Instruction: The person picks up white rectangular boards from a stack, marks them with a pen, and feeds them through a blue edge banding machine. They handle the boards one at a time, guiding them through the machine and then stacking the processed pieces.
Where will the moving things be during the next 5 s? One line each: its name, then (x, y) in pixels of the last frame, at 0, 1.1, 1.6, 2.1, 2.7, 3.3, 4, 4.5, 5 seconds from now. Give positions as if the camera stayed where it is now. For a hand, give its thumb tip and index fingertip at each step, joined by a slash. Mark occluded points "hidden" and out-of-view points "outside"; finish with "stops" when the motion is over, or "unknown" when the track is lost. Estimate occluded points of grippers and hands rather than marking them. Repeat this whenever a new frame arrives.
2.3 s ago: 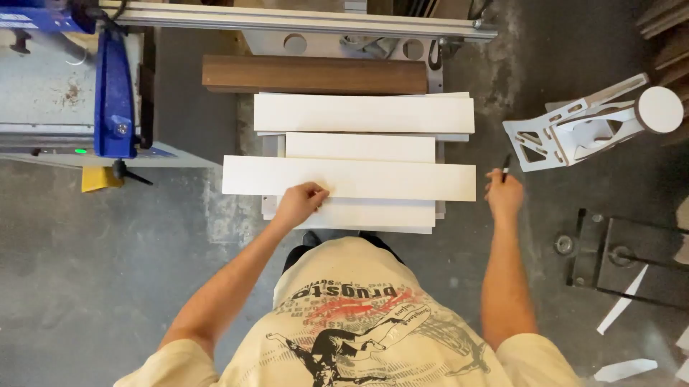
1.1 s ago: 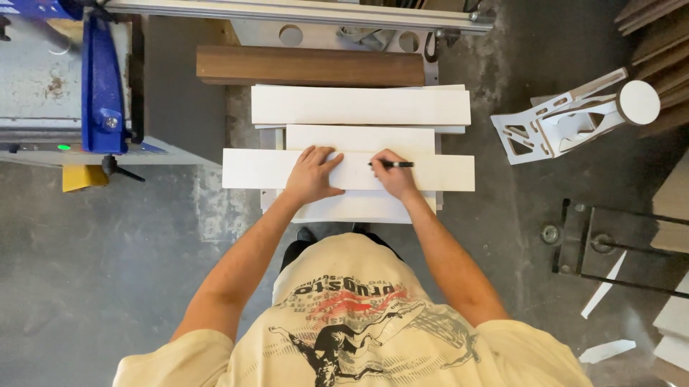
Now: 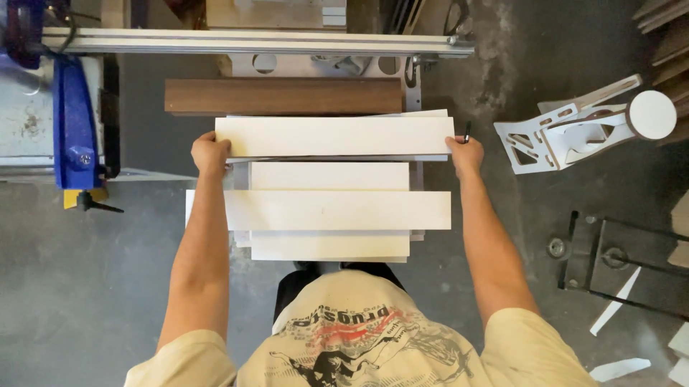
black marker pen: (467, 131) (550, 227) (520, 324) (549, 272) (542, 221) (480, 206) (454, 208) (347, 206) (344, 210)
long white board: (335, 137) (245, 214) (207, 244) (253, 216) (288, 195) (323, 206) (316, 212) (318, 205) (318, 205)
left hand: (235, 150)/(223, 140) outside outside outside outside (189, 200)/(176, 189) (209, 196)/(185, 199) (215, 198)/(182, 200) (215, 197)/(183, 200)
right hand: (446, 140)/(453, 141) (509, 209)/(512, 211) (509, 317)/(485, 297) (515, 239)/(503, 248) (515, 204)/(525, 184) (462, 209)/(463, 203) (451, 198)/(430, 199) (331, 208)/(329, 204) (329, 215)/(324, 211)

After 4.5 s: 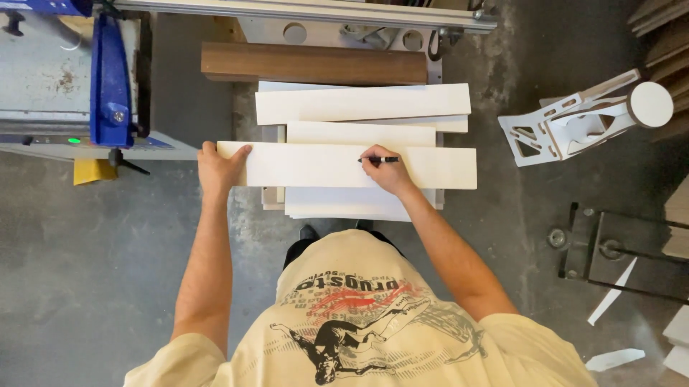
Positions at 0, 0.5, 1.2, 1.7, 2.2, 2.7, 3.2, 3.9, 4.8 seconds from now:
black marker pen: (380, 160) (378, 162) (497, 189) (497, 177) (494, 167) (466, 101) (469, 100) (578, 161) (551, 190)
long white board: (362, 104) (362, 104) (362, 104) (362, 104) (362, 104) (358, 103) (356, 105) (389, 118) (349, 132)
left hand: (252, 150)/(219, 152) (252, 149)/(219, 152) (234, 155)/(202, 151) (229, 136)/(207, 148) (242, 151)/(212, 143) (268, 110)/(248, 113) (269, 112)/(245, 115) (191, 117)/(175, 92) (112, 110)/(115, 106)
right hand: (364, 162)/(362, 158) (364, 167)/(359, 163) (467, 181)/(494, 172) (468, 166)/(488, 165) (494, 148)/(494, 149) (457, 100)/(469, 93) (460, 100)/(471, 96) (564, 137)/(582, 139) (547, 163)/(556, 172)

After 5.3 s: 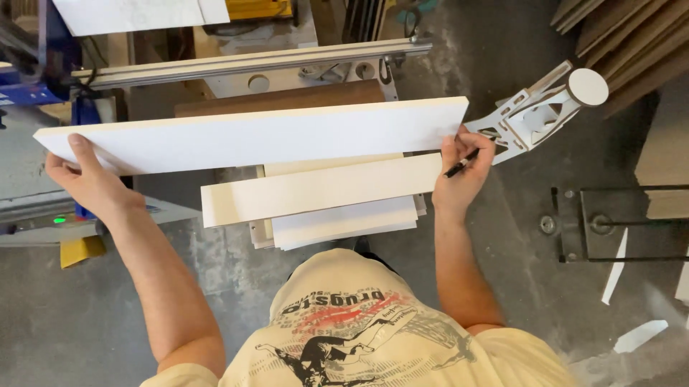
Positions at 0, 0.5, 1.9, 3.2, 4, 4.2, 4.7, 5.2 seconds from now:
black marker pen: (463, 163) (475, 149) (515, 160) (362, 181) (397, 151) (431, 119) (425, 120) (450, 99)
long white board: (264, 137) (260, 133) (289, 133) (335, 187) (336, 186) (330, 194) stops
wider long white board: (397, 130) (397, 130) (397, 130) (397, 130) (397, 130) (397, 130) (333, 133) (335, 118)
left hand: (74, 141)/(60, 143) (76, 157)/(44, 146) (59, 168)/(80, 127) (252, 199)/(207, 210) (250, 197)/(205, 202) (242, 165)/(215, 160) (255, 145)/(233, 148) (226, 136)/(211, 137)
right hand: (451, 140)/(461, 140) (457, 124)/(471, 130) (483, 145)/(506, 145) (348, 183)/(344, 178) (381, 146)/(376, 146) (429, 112)/(425, 114) (416, 123)/(425, 121) (437, 102)/(446, 97)

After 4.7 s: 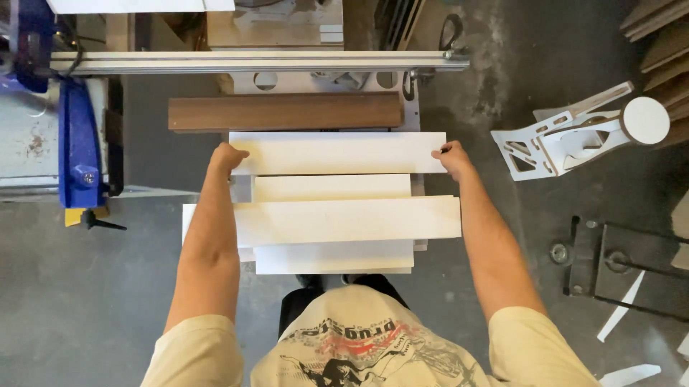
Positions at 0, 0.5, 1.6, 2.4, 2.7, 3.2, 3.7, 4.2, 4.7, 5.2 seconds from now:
black marker pen: (444, 149) (475, 136) (526, 261) (509, 341) hidden hidden hidden hidden (516, 241) (477, 231)
wider long white board: (338, 153) (340, 143) (273, 230) (236, 260) (238, 242) (243, 245) (284, 244) (335, 241) (329, 228) (320, 230)
left hand: (253, 156)/(230, 154) (220, 146)/(206, 143) (55, 234)/(44, 206) outside/(5, 233) outside outside (12, 251)/outside (98, 252)/(82, 244) (185, 219)/(177, 204) (200, 212)/(180, 205)
right hand: (432, 153)/(444, 150) (460, 138)/(471, 133) (505, 240)/(518, 234) (517, 308)/(486, 275) (533, 269)/(530, 257) (545, 256)/(551, 245) (563, 257)/(549, 244) (560, 253)/(555, 234) (495, 217)/(496, 228) (481, 217)/(476, 216)

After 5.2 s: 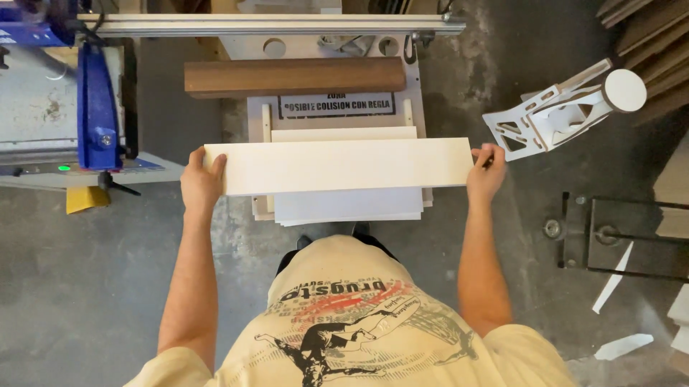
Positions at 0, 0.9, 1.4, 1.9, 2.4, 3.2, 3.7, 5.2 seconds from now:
black marker pen: (486, 161) (366, 164) (487, 171) (511, 182) (511, 176) (488, 190) (484, 173) (276, 120)
left hand: (223, 156)/(202, 151) (227, 158)/(202, 152) (226, 159)/(202, 154) (206, 165)/(188, 160) (193, 154)/(185, 153) (223, 189)/(199, 167) (224, 189)/(204, 168) (305, 203)/(299, 160)
right hand: (488, 147)/(483, 148) (350, 166)/(347, 164) (473, 163)/(483, 159) (490, 169)/(504, 164) (500, 145)/(515, 157) (469, 175)/(487, 178) (480, 166)/(490, 164) (320, 101)/(328, 101)

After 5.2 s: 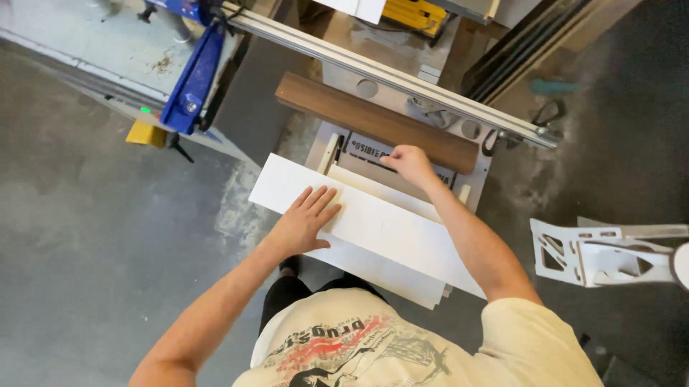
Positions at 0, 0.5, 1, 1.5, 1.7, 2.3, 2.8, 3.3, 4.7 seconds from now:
wider long white board: (371, 224) (367, 225) (354, 230) (227, 218) (174, 202) outside outside outside outside
left hand: (326, 247)/(340, 207) (318, 236)/(349, 205) (289, 251)/(309, 217) (172, 290)/(154, 245) (101, 301)/(96, 246) outside outside outside outside
right hand: (383, 159)/(390, 162) (405, 264)/(395, 270) (405, 260)/(382, 249) (278, 176)/(255, 179) (216, 159)/(192, 165) outside outside outside outside/(7, 11)

